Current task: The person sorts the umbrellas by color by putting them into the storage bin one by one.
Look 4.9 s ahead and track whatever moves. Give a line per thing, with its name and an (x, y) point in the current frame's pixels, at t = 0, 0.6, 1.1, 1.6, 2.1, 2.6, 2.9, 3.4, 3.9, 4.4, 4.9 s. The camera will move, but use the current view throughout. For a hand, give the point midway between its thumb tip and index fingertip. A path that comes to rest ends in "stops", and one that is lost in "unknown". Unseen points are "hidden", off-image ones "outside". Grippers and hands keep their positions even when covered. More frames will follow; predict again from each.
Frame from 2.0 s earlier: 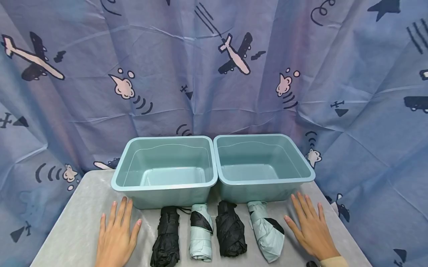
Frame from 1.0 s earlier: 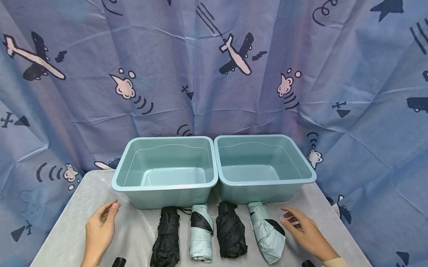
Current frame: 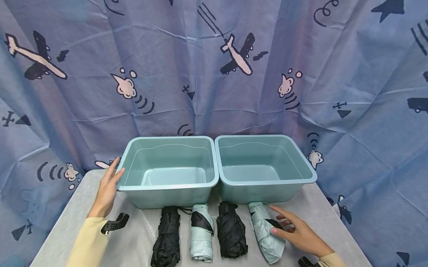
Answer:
light blue folded umbrella: (267, 233) (267, 233) (264, 233) (262, 233) (268, 232) (251, 225) (222, 209) (188, 177) (159, 161) (147, 161) (140, 164)
right hand: (277, 216) (273, 217) (262, 220) (257, 221) (266, 222) (253, 215) (225, 201) (189, 168) (164, 150) (151, 151) (143, 157)

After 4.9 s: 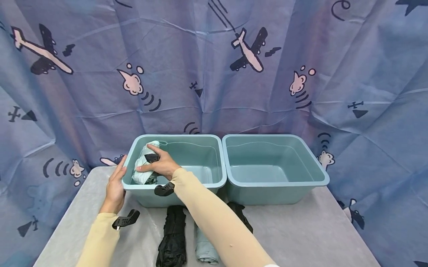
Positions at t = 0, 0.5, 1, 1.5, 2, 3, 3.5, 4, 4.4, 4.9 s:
light blue folded umbrella: (146, 162) (144, 166) (144, 169) (155, 177) stops
black folded umbrella: (241, 217) (241, 217) (241, 217) (241, 217) (241, 217) (241, 217) (241, 217) (241, 217) (241, 217) (241, 235)
right hand: (150, 156) (147, 162) (146, 163) (145, 165) (148, 159) (185, 162) (219, 180) (244, 203) (247, 217) (238, 222)

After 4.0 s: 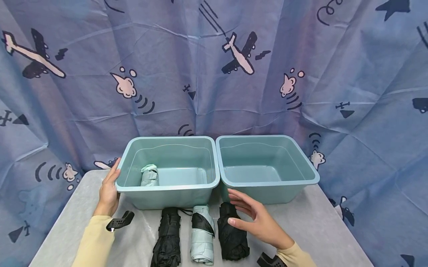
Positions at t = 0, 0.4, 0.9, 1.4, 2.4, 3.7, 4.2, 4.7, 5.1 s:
black folded umbrella: (233, 233) (233, 233) (232, 232) (230, 232) (231, 230) (247, 162) (238, 158) (234, 158) (233, 160)
right hand: (236, 202) (240, 216) (231, 221) (226, 225) (229, 221) (250, 152) (238, 150) (234, 150) (233, 153)

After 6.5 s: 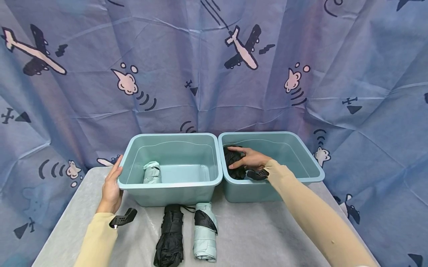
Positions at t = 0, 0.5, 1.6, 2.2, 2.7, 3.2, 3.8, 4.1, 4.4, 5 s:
right hand: (235, 157) (236, 157) (236, 156) (242, 153) (246, 162) (239, 196) (220, 216) (211, 220) (203, 224) (196, 225)

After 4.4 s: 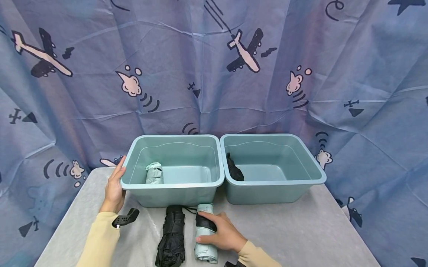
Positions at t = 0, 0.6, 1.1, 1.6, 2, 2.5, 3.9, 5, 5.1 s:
light blue folded umbrella: (206, 234) (201, 232) (200, 233) (195, 231) (189, 198) (179, 167) (167, 163) stops
right hand: (205, 225) (197, 226) (195, 228) (190, 225) (184, 192) (178, 159) (168, 157) (167, 161) (167, 162)

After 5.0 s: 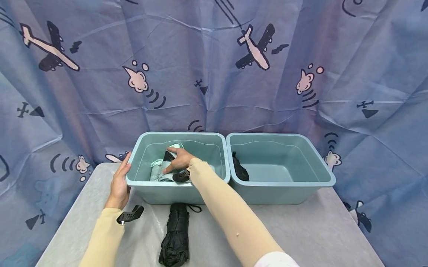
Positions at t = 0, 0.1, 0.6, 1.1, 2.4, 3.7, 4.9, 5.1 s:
light blue folded umbrella: (171, 163) (171, 163) (171, 166) (169, 171) stops
right hand: (172, 159) (173, 160) (172, 164) (170, 165) (180, 158) (183, 218) (171, 223) (171, 223)

